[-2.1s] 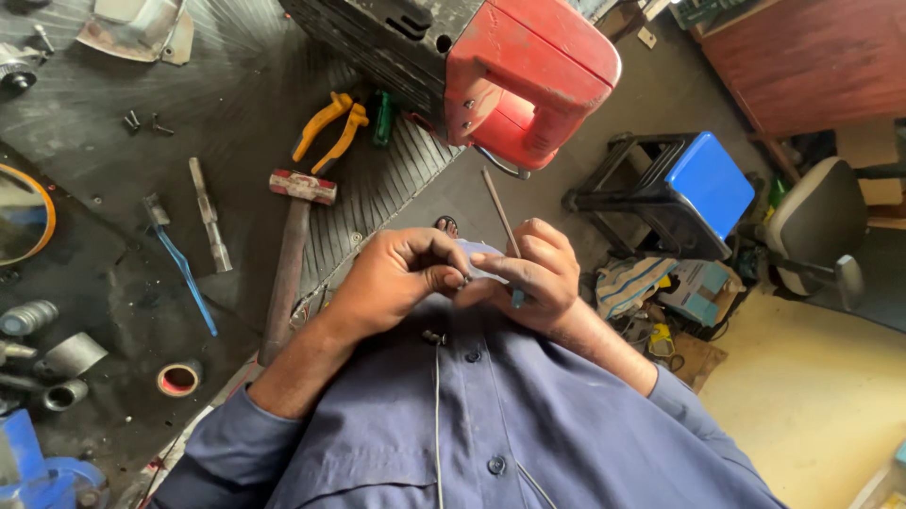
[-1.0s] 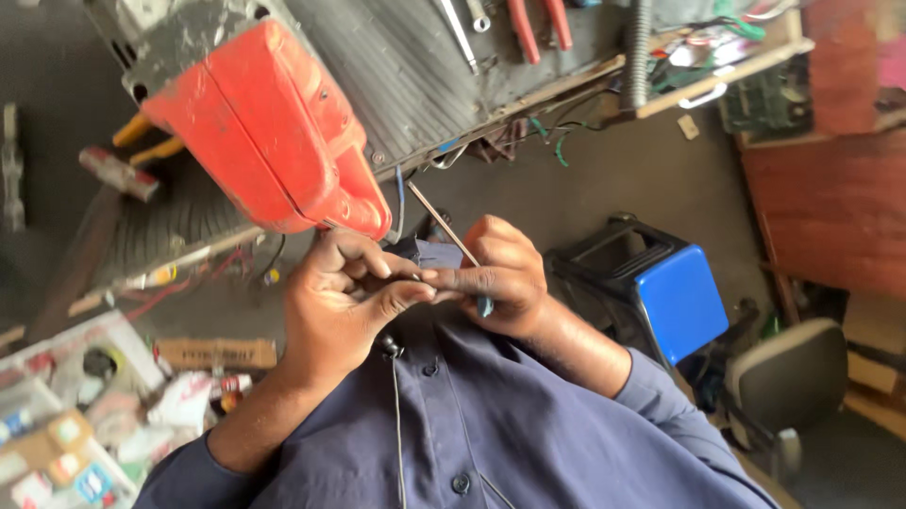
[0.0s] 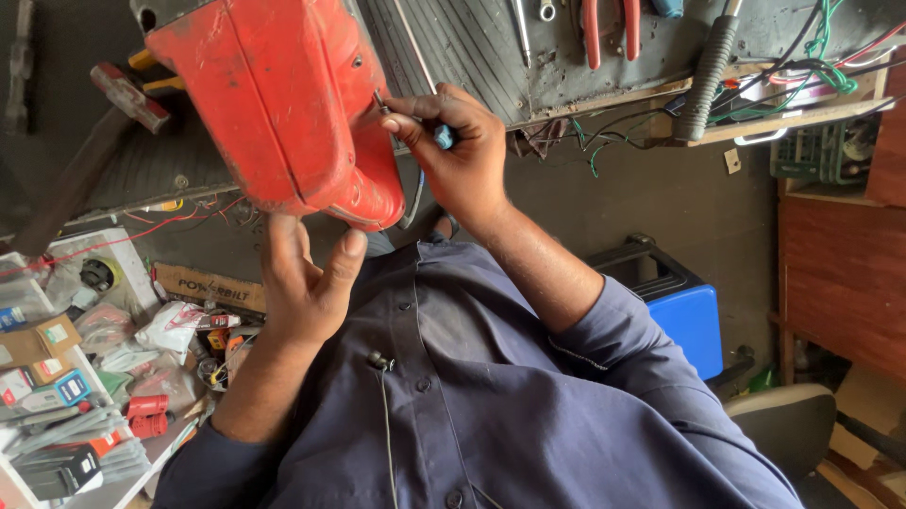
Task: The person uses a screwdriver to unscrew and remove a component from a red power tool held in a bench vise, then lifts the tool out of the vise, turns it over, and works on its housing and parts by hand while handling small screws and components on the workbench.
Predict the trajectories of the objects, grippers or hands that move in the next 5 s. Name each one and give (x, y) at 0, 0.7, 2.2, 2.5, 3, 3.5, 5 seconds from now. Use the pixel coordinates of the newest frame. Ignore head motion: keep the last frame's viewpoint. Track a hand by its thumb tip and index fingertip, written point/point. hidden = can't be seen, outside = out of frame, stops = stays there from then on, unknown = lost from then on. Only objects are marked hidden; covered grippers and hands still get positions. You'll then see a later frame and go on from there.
blue T-handle screwdriver: (426, 78) (430, 72) (434, 205) (432, 207) (438, 204) (396, 213) (370, 257)
small metal screw: (381, 103) hidden (389, 141) (389, 142) (377, 117) (344, 115) (310, 173)
red and grey power tool: (252, 49) (247, 52) (245, 58) (245, 60) (236, 58) (224, 42) (231, 23)
left hand: (360, 230)/(325, 165) (399, 209)/(359, 97) (407, 228)/(375, 130) (408, 230)/(372, 136) (404, 231)/(383, 147) (367, 243)/(368, 166) (338, 270)/(345, 196)
right hand: (389, 121)/(393, 101) (379, 118)/(393, 112) (442, 240)/(449, 233) (442, 238)/(449, 216) (452, 227)/(424, 213) (431, 230)/(380, 249) (390, 323)/(411, 308)

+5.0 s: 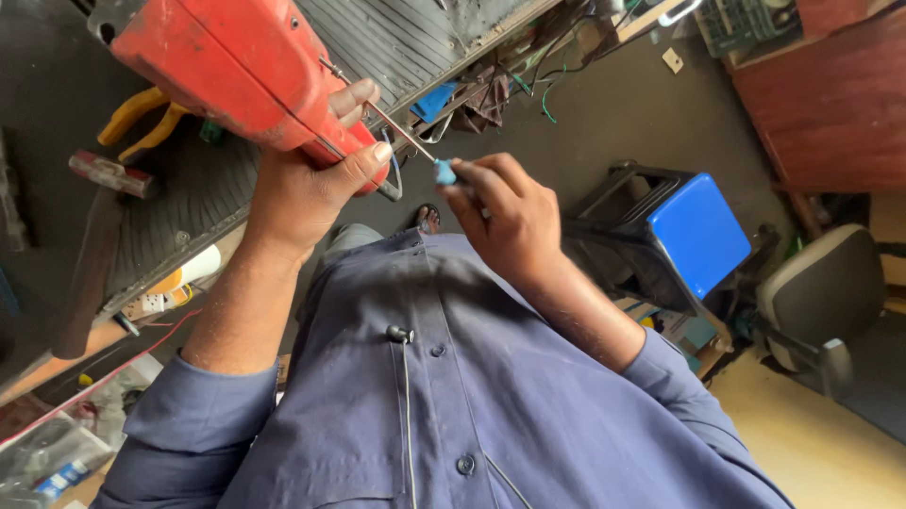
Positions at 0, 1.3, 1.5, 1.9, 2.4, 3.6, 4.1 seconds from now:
red and grey power tool: (198, 21) (229, 36) (228, 38) (214, 30) (207, 28) (219, 37) (220, 33)
right hand: (448, 191)/(460, 175) (435, 202)/(484, 160) (444, 162)/(432, 202) (449, 153)/(442, 191) (448, 184)/(447, 165) (433, 186)/(467, 166) (449, 158)/(447, 196)

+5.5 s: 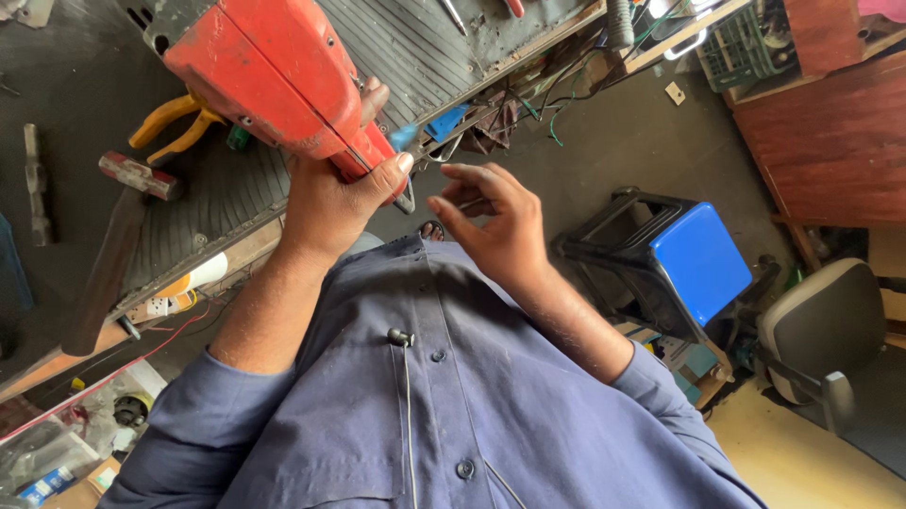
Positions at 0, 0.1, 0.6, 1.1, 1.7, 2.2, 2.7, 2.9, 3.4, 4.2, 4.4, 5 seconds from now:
blue T-handle screwdriver: (401, 137) (418, 128) (423, 143) (421, 145) (422, 140) (415, 144) (421, 139) (420, 143) (429, 143) (417, 149) stops
red and grey power tool: (241, 35) (241, 32) (242, 34) (245, 37) (247, 33) (248, 32) (253, 32) (255, 36) (258, 35) (240, 60) stops
left hand: (408, 166)/(380, 97) (407, 165)/(378, 99) (412, 167)/(390, 107) (413, 167)/(400, 119) (409, 162)/(395, 109) (406, 159)/(388, 99) (384, 180)/(313, 121) (393, 180)/(375, 116) (382, 165)/(400, 121) (396, 179)/(349, 139) (371, 197)/(326, 183) (435, 214)/(419, 97)
right hand: (431, 203)/(443, 163) (428, 205)/(456, 150) (441, 180)/(436, 142) (440, 185)/(430, 147) (449, 184)/(465, 162) (432, 189)/(451, 170) (470, 175)/(440, 199) (467, 179)/(436, 205) (477, 168)/(446, 196) (469, 170)/(435, 217) (473, 174)/(441, 219) (448, 204)/(491, 158)

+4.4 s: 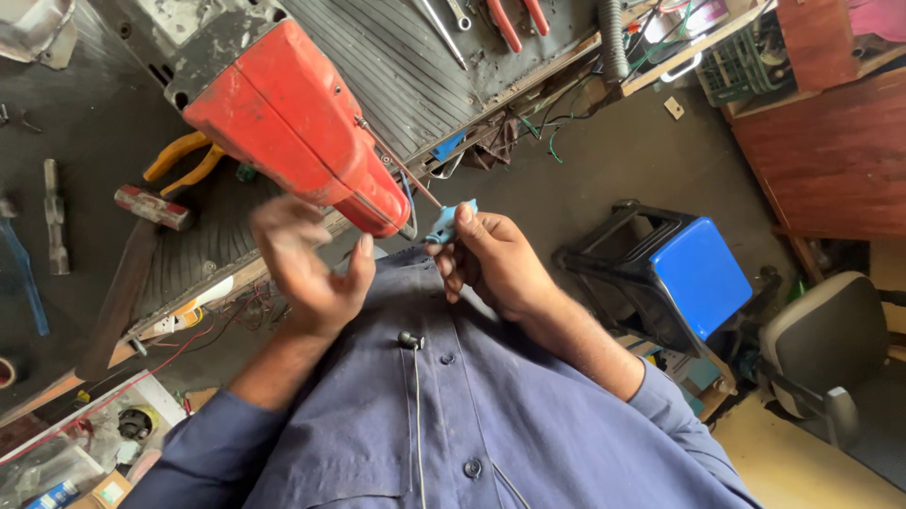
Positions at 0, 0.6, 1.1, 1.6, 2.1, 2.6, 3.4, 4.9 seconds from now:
blue T-handle screwdriver: (415, 181) (421, 187) (414, 189) (399, 200) (370, 201) (380, 213) (386, 234) hidden
left hand: (369, 233)/(324, 222) (430, 256)/(416, 135) (424, 253)/(434, 140) (372, 242)/(401, 136) (320, 246)/(370, 149) (347, 264)/(376, 155) (372, 269)/(387, 168) unknown
right hand: (470, 205)/(439, 250) (444, 239)/(487, 192) (460, 208)/(443, 243) (440, 226)/(434, 244) (413, 241)/(433, 245) (423, 270)/(473, 232) (438, 230)/(415, 274) unknown

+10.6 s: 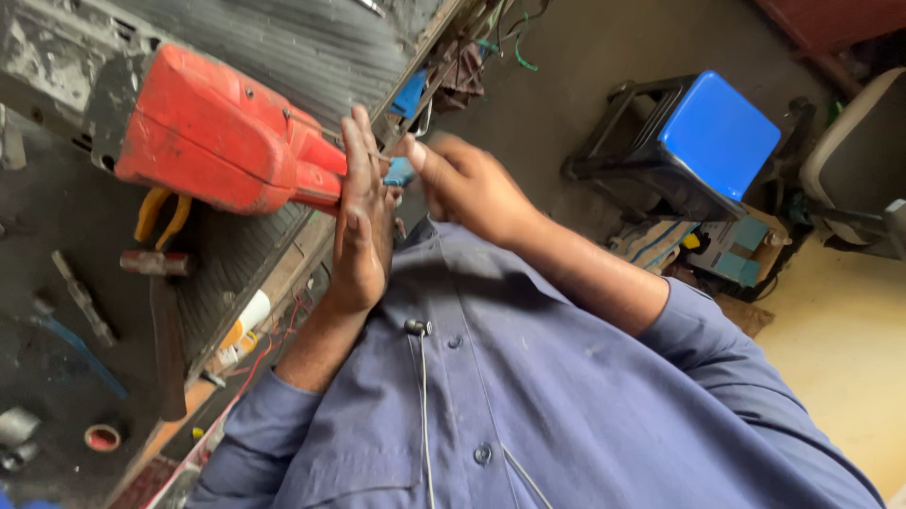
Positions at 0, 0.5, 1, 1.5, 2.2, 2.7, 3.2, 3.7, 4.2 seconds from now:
blue T-handle screwdriver: (362, 153) (365, 155) (371, 154) (370, 160) (377, 156) (383, 154) (390, 137) (398, 114) (420, 93)
red and grey power tool: (149, 116) (149, 116) (149, 116) (149, 116) (149, 116) (149, 116) (149, 116) (257, 100) (257, 46)
left hand: (350, 216)/(346, 119) (357, 220)/(349, 123) (359, 221)/(351, 125) (361, 226)/(353, 128) (367, 225)/(356, 130) (380, 214)/(360, 123) (363, 209)/(356, 195) (367, 109)/(339, 109) (388, 91)/(374, 97)
right hand: (413, 154)/(408, 177) (396, 203)/(439, 137) (410, 221)/(439, 164) (406, 218)/(440, 170) (406, 206)/(426, 162) (414, 204)/(453, 137) (415, 195)/(418, 167) (416, 165)/(421, 169) (465, 108)/(484, 115)

